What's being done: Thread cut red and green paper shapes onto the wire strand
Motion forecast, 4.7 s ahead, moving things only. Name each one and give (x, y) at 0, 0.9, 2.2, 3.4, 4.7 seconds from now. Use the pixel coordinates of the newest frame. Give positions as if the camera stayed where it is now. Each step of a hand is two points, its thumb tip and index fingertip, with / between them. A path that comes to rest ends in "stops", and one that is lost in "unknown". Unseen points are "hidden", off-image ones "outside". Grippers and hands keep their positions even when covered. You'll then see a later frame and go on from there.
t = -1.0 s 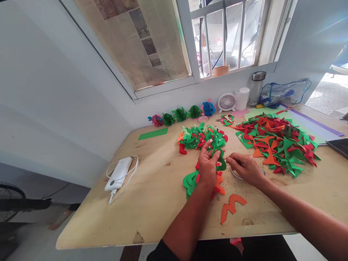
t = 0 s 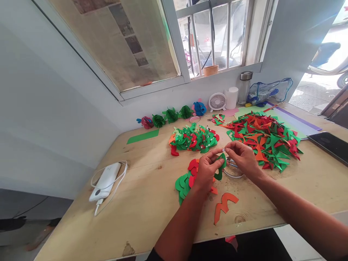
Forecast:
green paper cutout: (220, 167) (214, 162) (221, 165) (224, 169) (225, 168)
left hand: (227, 159)/(225, 150) (218, 154)/(215, 146) (222, 154)/(218, 153) (219, 155)/(211, 148) (219, 155)/(210, 149)
right hand: (225, 150)/(226, 151) (223, 151)/(226, 154) (221, 153)/(221, 156) stops

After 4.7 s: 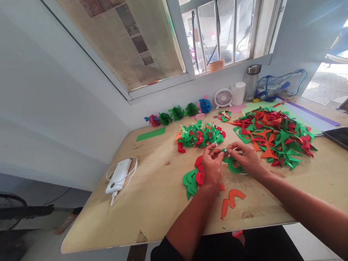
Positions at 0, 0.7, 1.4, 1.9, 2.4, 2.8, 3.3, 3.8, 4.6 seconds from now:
green paper cutout: (232, 165) (232, 164) (230, 165) (230, 165) (224, 162) (223, 162) (223, 163) (222, 164) (220, 164)

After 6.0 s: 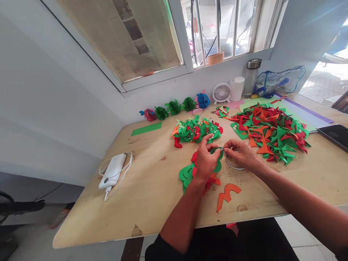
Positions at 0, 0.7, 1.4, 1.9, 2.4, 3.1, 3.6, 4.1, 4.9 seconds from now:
green paper cutout: (218, 159) (221, 156) (221, 159) (223, 160) (225, 158) (226, 151) (222, 155) (218, 151) (225, 153)
left hand: (221, 150)/(214, 136) (222, 151)/(216, 136) (224, 150)/(216, 136) (226, 150)/(218, 137) (229, 151)/(219, 136) (226, 158)/(224, 135) (224, 153)/(215, 135) (219, 149)/(208, 133) (228, 153)/(222, 136)
right hand: (224, 149)/(224, 152) (224, 149)/(225, 152) (225, 147)/(226, 151) (225, 147)/(228, 151) (226, 145)/(230, 149) (230, 139)/(231, 144) (225, 144)/(225, 147) (221, 154)/(225, 158) (229, 140)/(228, 142)

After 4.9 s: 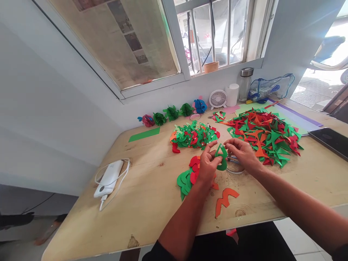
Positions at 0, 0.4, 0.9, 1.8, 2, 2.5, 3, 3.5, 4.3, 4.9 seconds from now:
green paper cutout: (222, 157) (227, 161) (229, 162) (214, 154) (214, 154) (215, 152) (217, 148) stops
left hand: (224, 158)/(219, 141) (229, 162)/(225, 143) (230, 163)/(227, 144) (217, 151)/(208, 140) (216, 151)/(206, 140) (218, 151)/(209, 139) (222, 152)/(218, 148) (222, 152)/(219, 151) (218, 151)/(215, 151) (221, 152)/(219, 152)
right hand: (225, 145)/(225, 146) (224, 146)/(225, 147) (226, 144)/(228, 148) (226, 144)/(227, 145) (222, 149)/(224, 147) (220, 152)/(223, 148) (223, 148)/(226, 145) (222, 149)/(226, 146) (221, 153)/(222, 153) (223, 155)/(223, 157)

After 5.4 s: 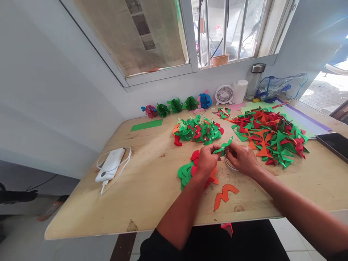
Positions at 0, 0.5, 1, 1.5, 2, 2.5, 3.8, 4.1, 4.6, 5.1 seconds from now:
left hand: (228, 150)/(226, 150) (228, 151)/(225, 150) (226, 150)/(224, 151) (227, 152)/(225, 153) (227, 152)/(224, 155) (226, 149)/(222, 152) (225, 150)/(223, 152) (224, 148)/(223, 151) (222, 147)/(221, 153) (203, 132)/(201, 135)
right hand: (228, 153)/(228, 154) (228, 153)/(228, 154) (228, 154)/(227, 155) (228, 154)/(227, 154) (227, 153)/(228, 155) (230, 145)/(229, 147) (229, 141)/(227, 145) (232, 139)/(230, 147) (239, 135)/(232, 142) (240, 135)/(233, 139)

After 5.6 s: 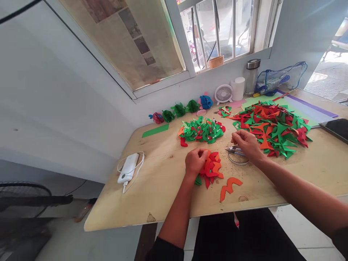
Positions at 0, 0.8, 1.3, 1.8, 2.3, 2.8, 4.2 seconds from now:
orange paper cutout: (214, 157) (205, 148) (205, 149) (213, 163) (215, 160) (215, 161) (216, 165)
left hand: (207, 152)/(206, 156) (208, 152)/(205, 154) (208, 150)/(204, 151) (205, 152)/(208, 152) (215, 159)/(214, 154) (217, 158)/(215, 155) (218, 151)/(221, 149)
right hand: (232, 134)/(233, 140) (230, 137)/(231, 141) (219, 152)/(218, 153) (223, 156)/(222, 156) (223, 150)/(222, 151) (216, 153)/(220, 158) (233, 155)/(231, 150)

